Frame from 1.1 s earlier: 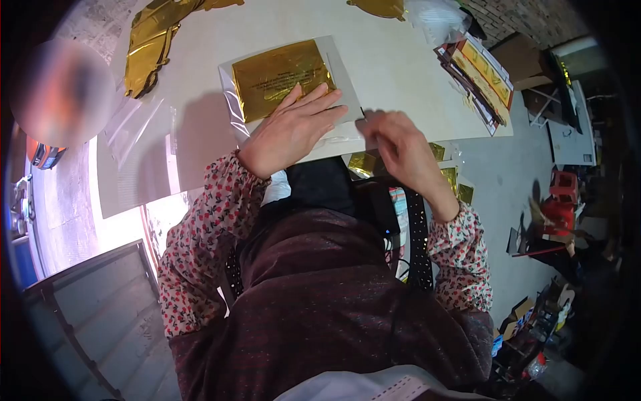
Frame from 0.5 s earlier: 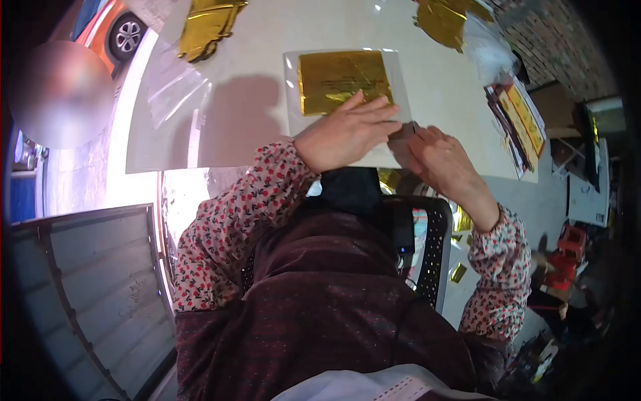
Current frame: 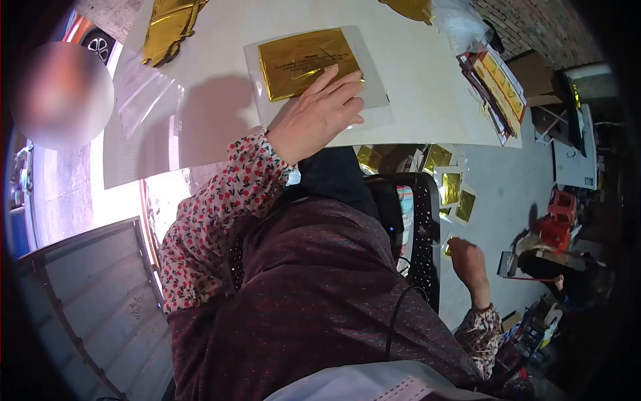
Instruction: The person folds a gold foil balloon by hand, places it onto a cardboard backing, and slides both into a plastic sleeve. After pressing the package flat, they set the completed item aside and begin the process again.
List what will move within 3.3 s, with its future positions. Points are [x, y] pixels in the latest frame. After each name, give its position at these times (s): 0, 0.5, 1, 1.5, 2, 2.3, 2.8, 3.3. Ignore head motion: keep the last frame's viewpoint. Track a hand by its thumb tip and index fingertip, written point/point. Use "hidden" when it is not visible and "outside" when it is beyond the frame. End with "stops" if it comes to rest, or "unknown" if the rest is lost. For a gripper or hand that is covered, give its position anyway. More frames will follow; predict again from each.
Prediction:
clear plastic sleeve with folded gold foil balloon: [314, 80] [302, 124] [317, 92] [317, 93] [320, 90] [326, 88] [332, 83] [327, 91]
left hand: [359, 119]/[358, 105] [318, 144]/[318, 120] [283, 123]/[288, 100] [272, 153]/[277, 147] [268, 138]/[265, 139] [273, 119]/[263, 131] [270, 122]/[267, 121] [271, 126]/[266, 126]
right hand: [457, 250]/[456, 250] [387, 189]/[383, 159] [369, 146]/[365, 129] [381, 145]/[381, 134] [386, 132]/[389, 132] [387, 125]/[391, 129] [392, 125]/[394, 128] [388, 122]/[395, 125]

